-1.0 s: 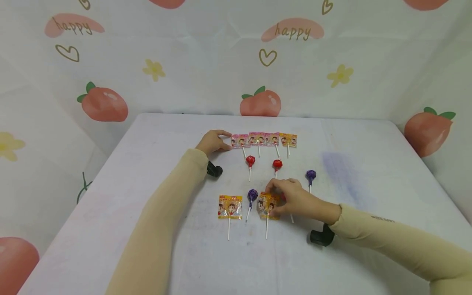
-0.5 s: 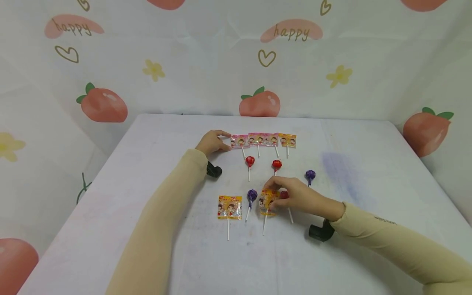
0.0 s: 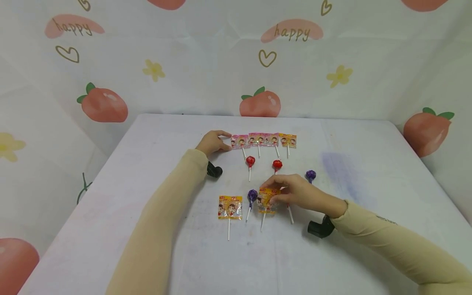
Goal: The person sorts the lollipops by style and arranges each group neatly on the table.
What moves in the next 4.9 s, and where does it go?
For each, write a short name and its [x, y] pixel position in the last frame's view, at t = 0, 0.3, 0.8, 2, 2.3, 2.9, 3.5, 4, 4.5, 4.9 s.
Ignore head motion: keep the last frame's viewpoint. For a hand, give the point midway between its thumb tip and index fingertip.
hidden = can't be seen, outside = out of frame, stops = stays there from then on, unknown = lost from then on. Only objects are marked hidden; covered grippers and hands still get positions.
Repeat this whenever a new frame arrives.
flat lollipop in orange wrapper: [268, 202] [268, 196] [293, 151] [307, 139] [307, 142] stops
right hand: [263, 197] [264, 192] [292, 144] [308, 132] [306, 136] [306, 138] [306, 137] [310, 117] [284, 107] [237, 162]

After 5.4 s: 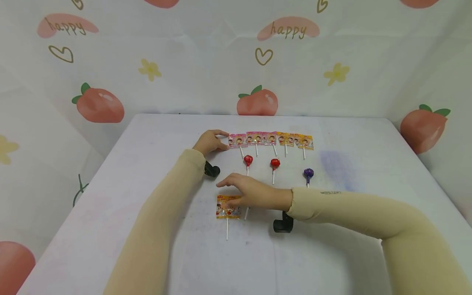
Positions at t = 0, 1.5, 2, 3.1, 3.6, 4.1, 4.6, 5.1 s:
flat lollipop in orange wrapper: [228, 208] [227, 207] [227, 208] [224, 205] [235, 186] [265, 144] [305, 117] [326, 124]
right hand: [218, 198] [220, 208] [220, 209] [219, 204] [228, 178] [261, 138] [304, 110] [327, 117]

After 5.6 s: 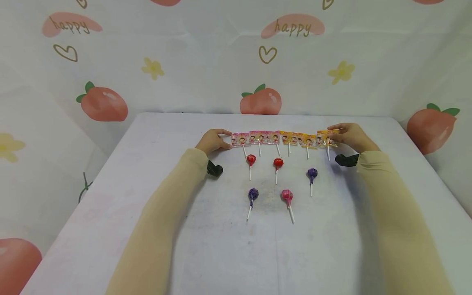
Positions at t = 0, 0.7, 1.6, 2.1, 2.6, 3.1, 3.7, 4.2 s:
round purple lollipop: [253, 196] [253, 196] [253, 196] [253, 196] [253, 196] [253, 196] [238, 187] [233, 190]
left hand: [229, 141] [229, 141] [228, 139] [233, 132] [254, 170] [254, 195] [238, 186] [233, 189]

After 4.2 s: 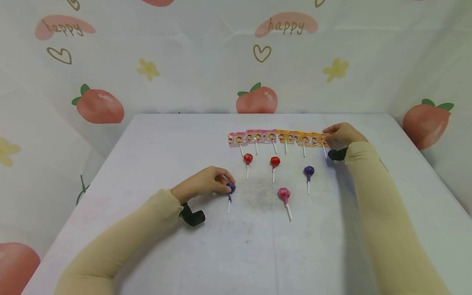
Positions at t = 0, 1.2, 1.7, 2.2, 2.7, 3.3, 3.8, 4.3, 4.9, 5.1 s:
round purple lollipop: [309, 173] [309, 173] [309, 173] [309, 172] [307, 163] [257, 166] [239, 187] stops
right hand: [323, 135] [328, 120] [310, 155] [306, 170] [303, 163] [254, 165] [237, 188] stops

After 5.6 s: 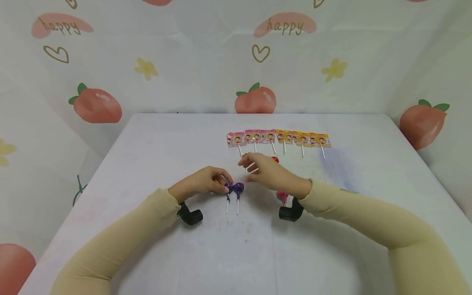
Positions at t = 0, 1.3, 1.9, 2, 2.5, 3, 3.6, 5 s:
round pink lollipop: [282, 197] [282, 195] [276, 185] [273, 179] [254, 177] [249, 187] stops
right hand: [240, 173] [277, 192] [272, 185] [269, 179] [251, 175] [245, 185] stops

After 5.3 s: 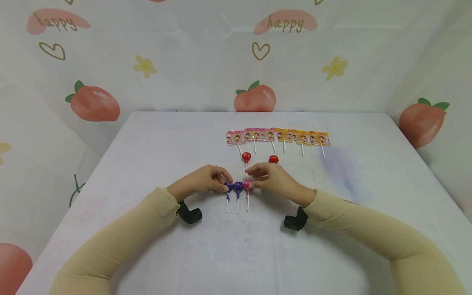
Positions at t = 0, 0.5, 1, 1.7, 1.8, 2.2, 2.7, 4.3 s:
round red lollipop: [274, 160] [274, 160] [273, 161] [272, 162] [272, 162] [265, 171] [260, 187] hidden
right hand: [245, 179] [265, 151] [270, 157] [268, 160] [267, 160] [261, 170] [256, 185] unknown

